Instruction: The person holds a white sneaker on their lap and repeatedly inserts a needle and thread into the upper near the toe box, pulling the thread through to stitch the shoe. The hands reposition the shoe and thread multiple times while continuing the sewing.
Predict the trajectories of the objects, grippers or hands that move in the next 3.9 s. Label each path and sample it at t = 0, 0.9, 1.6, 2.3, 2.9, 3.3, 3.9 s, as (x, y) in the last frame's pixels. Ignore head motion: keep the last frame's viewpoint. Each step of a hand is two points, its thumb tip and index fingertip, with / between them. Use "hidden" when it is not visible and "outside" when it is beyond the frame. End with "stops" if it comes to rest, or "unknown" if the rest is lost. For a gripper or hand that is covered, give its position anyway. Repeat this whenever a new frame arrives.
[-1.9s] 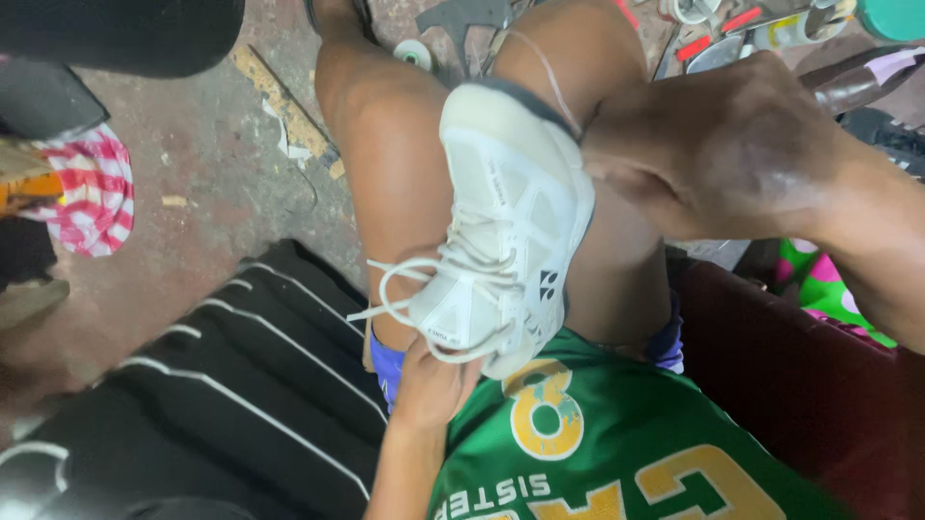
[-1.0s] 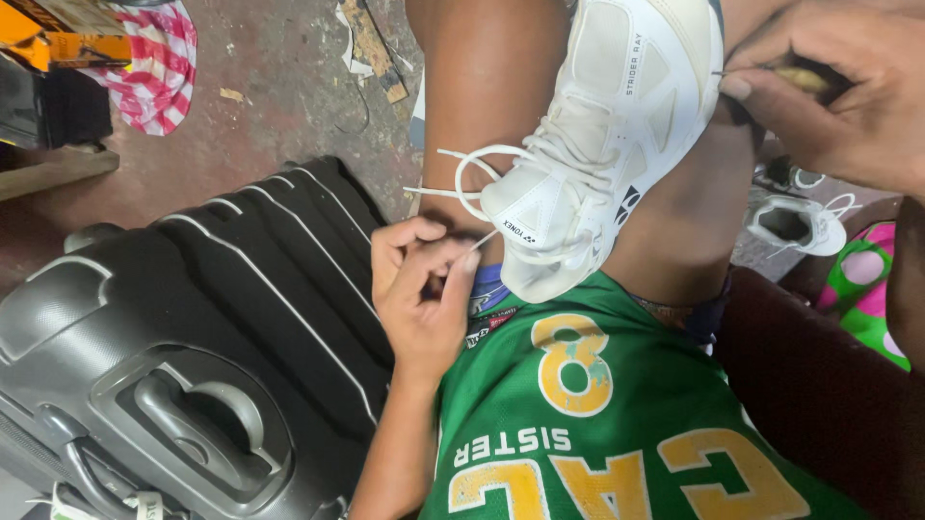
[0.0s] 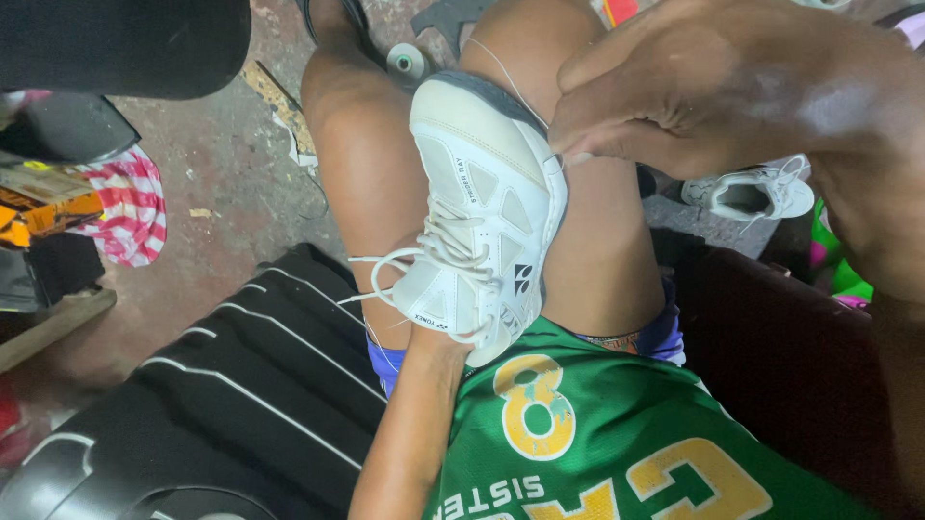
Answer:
white Yonex sneaker: (484, 220) (482, 210) (479, 224) (520, 204) (499, 198) stops
stitching awl: (567, 153) hidden (666, 108) (630, 188) (610, 142) (658, 185) hidden
white sewing thread: (506, 72) (510, 70) (599, 137) (564, 172) (513, 161) (575, 203) (602, 125)
left hand: (481, 250)/(491, 213) (480, 250)/(490, 213) (423, 359)/(432, 333) (567, 174)/(556, 168) (470, 171)/(448, 104) (586, 216)/(573, 90) (616, 230)/(548, 76)
right hand: (589, 163)/(570, 153) (597, 162)/(611, 155) (653, 130)/(721, 120) (619, 217)/(652, 182) (588, 159)/(597, 142) (614, 222)/(610, 196) unknown

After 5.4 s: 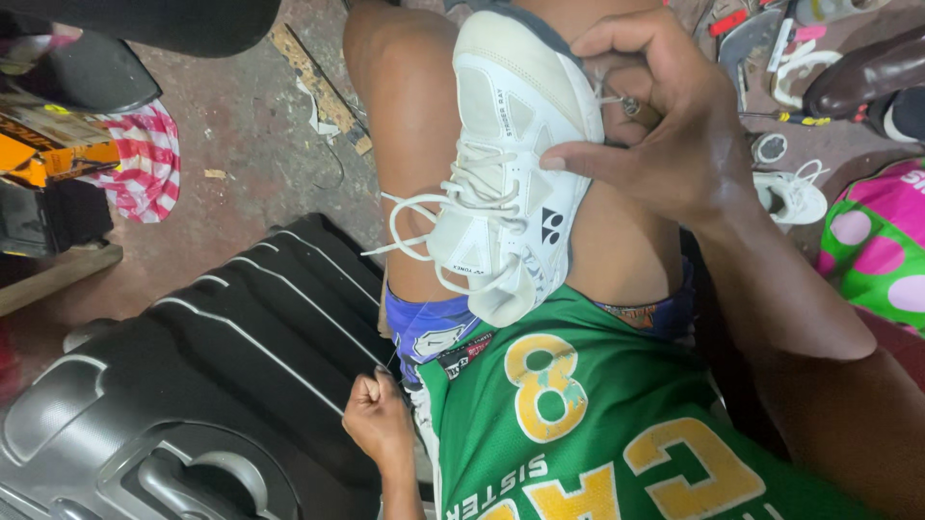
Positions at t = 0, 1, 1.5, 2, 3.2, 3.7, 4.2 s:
white Yonex sneaker: (517, 170) (515, 179) (514, 165) (516, 167) (516, 163) (499, 175) (523, 178)
stitching awl: (630, 105) (716, 136) (722, 95) (728, 92) (588, 34) (791, 20) (716, 123)
white sewing thread: (604, 98) (661, 120) (678, 78) (726, 7) hidden (671, 25) (676, 55)
left hand: (379, 358)/(377, 396) (499, 268)/(502, 263) (476, 249)/(471, 224) (501, 264)/(496, 236) (510, 287)/(509, 258) (514, 204)/(508, 177) (511, 192)/(504, 169)
right hand: (545, 154)/(586, 44) (657, 170)/(648, 40) (686, 126)/(682, 155) (722, 54)/(701, 81) (534, 39)/(569, 58) outside/(779, 14) (681, 123)/(656, 90)

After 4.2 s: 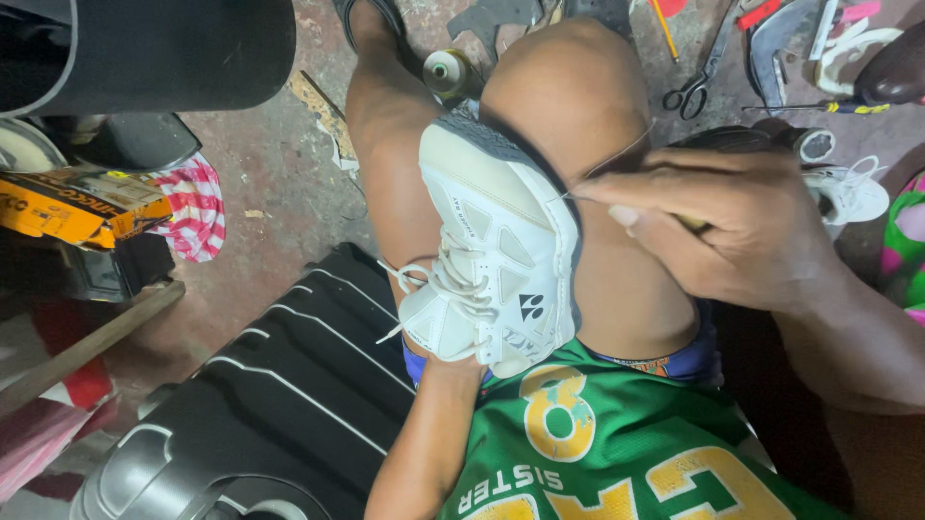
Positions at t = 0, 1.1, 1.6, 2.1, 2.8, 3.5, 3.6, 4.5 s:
stitching awl: (665, 215) (530, 169) (529, 178) (529, 186) (620, 173) (559, 200) (556, 194) hidden
white sewing thread: (614, 156) (554, 243) (554, 243) (554, 243) (562, 263) (585, 234) (585, 225) (582, 233)
left hand: (494, 254)/(487, 227) (487, 252)/(485, 225) (485, 248)/(485, 219) (434, 350)/(450, 321) (430, 341)/(420, 335) (507, 294)/(515, 283) (514, 267)/(522, 256) (508, 252)/(513, 232)
right hand: (633, 212)/(601, 186) (611, 199)/(557, 159) (587, 209)/(546, 183) (558, 185)/(562, 184) (580, 175)/(574, 165) (586, 208)/(564, 193) (581, 201)/(563, 188) (593, 189)/(590, 181)

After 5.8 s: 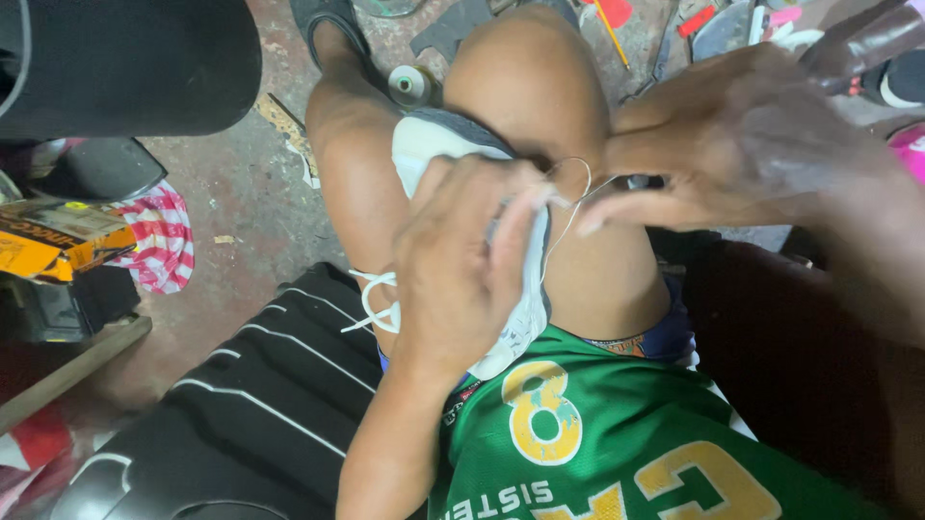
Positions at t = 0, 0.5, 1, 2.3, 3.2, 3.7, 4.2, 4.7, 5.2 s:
white Yonex sneaker: (474, 231) (451, 225) (451, 225) (443, 285) (444, 260) (434, 269) (466, 260) (468, 245) (467, 238)
stitching awl: (639, 182) (675, 166) hidden (554, 177) (554, 169) (561, 160) (572, 171) (612, 155) (568, 172)
white sewing thread: (581, 188) (572, 191) (559, 135) (523, 176) (518, 169) (522, 161) (542, 165) (531, 179) (524, 175)
left hand: (542, 186)/(533, 167) (510, 222)/(487, 123) (589, 233)/(478, 96) (396, 400)/(397, 443) (407, 356)/(431, 369) (366, 407)/(347, 393) (469, 324)/(471, 299) (461, 319)/(465, 299) (456, 311)/(460, 292)
right hand: (596, 231)/(635, 161) (611, 200)/(618, 185) (735, 16)/(749, 39) (489, 217)/(497, 135) (487, 216)/(494, 123) (496, 200)/(504, 121) (496, 206)/(510, 118) (578, 179)/(545, 120) (551, 191)/(548, 171)

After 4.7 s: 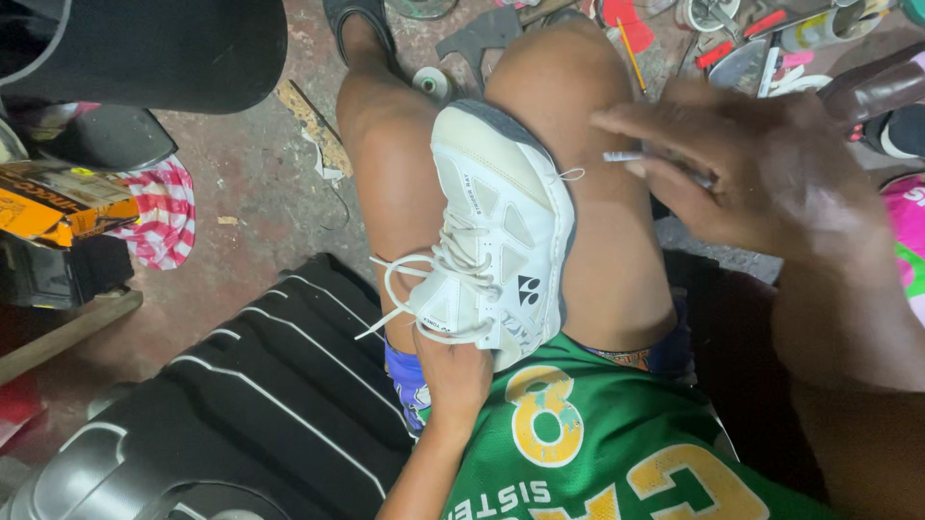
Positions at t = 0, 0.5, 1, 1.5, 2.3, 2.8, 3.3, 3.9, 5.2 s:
white Yonex sneaker: (499, 235) (496, 229) (497, 231) (502, 231) (479, 227) (457, 224) (445, 220) (511, 235) (501, 235)
stitching awl: (658, 159) (614, 170) (649, 200) (676, 146) (564, 135) (509, 129) (505, 132) hidden (533, 121)
white sewing thread: (572, 175) (569, 170) (587, 200) (609, 168) hidden hidden hidden (660, 104) hidden
left hand: (479, 310)/(485, 292) (473, 302)/(479, 284) (477, 313)/(464, 277) (486, 317)/(489, 289) (501, 324)/(499, 297) (491, 316)/(487, 286) (488, 321)/(493, 290) (525, 269)/(528, 236) (539, 272)/(543, 252)
right hand: (619, 180)/(597, 117) (594, 188)/(596, 166) (619, 217)/(621, 203) (672, 164)/(654, 170) (515, 191)/(534, 188) (470, 138)/(497, 129) (471, 121)/(496, 121) outside/(811, 18) (596, 135)/(554, 116)

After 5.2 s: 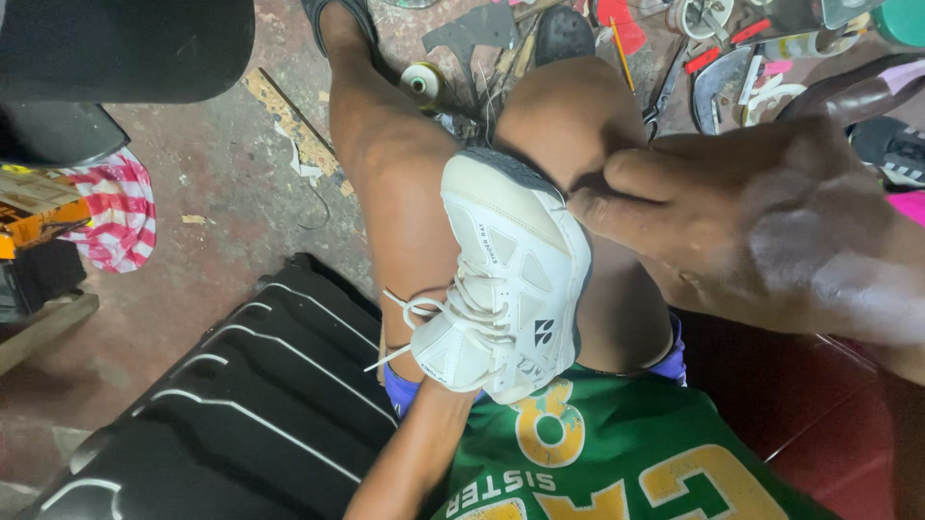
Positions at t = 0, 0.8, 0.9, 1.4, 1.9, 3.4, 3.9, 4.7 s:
white Yonex sneaker: (509, 277) (514, 293) (517, 311) (550, 314) (550, 314) (530, 287) (529, 283) (576, 291)
stitching awl: (567, 205) (585, 231) (587, 234) (698, 228) (711, 243) hidden (662, 252) (743, 269)
white sewing thread: hidden hidden hidden hidden (442, 433) hidden hidden (649, 251)
left hand: (540, 303)/(542, 278) (506, 304)/(525, 269) (482, 342)/(504, 299) (373, 412)/(344, 400) (428, 464)/(431, 450) (523, 318)/(533, 297) (515, 317)/(522, 291) (638, 339)/(638, 304)
right hand: (635, 226)/(591, 204) (610, 213)/(621, 216) (616, 222)/(608, 225) (644, 227)/(644, 220) (659, 253)/(655, 241) (682, 280)/(672, 260) (655, 270)/(734, 256) (687, 277)/(762, 277)

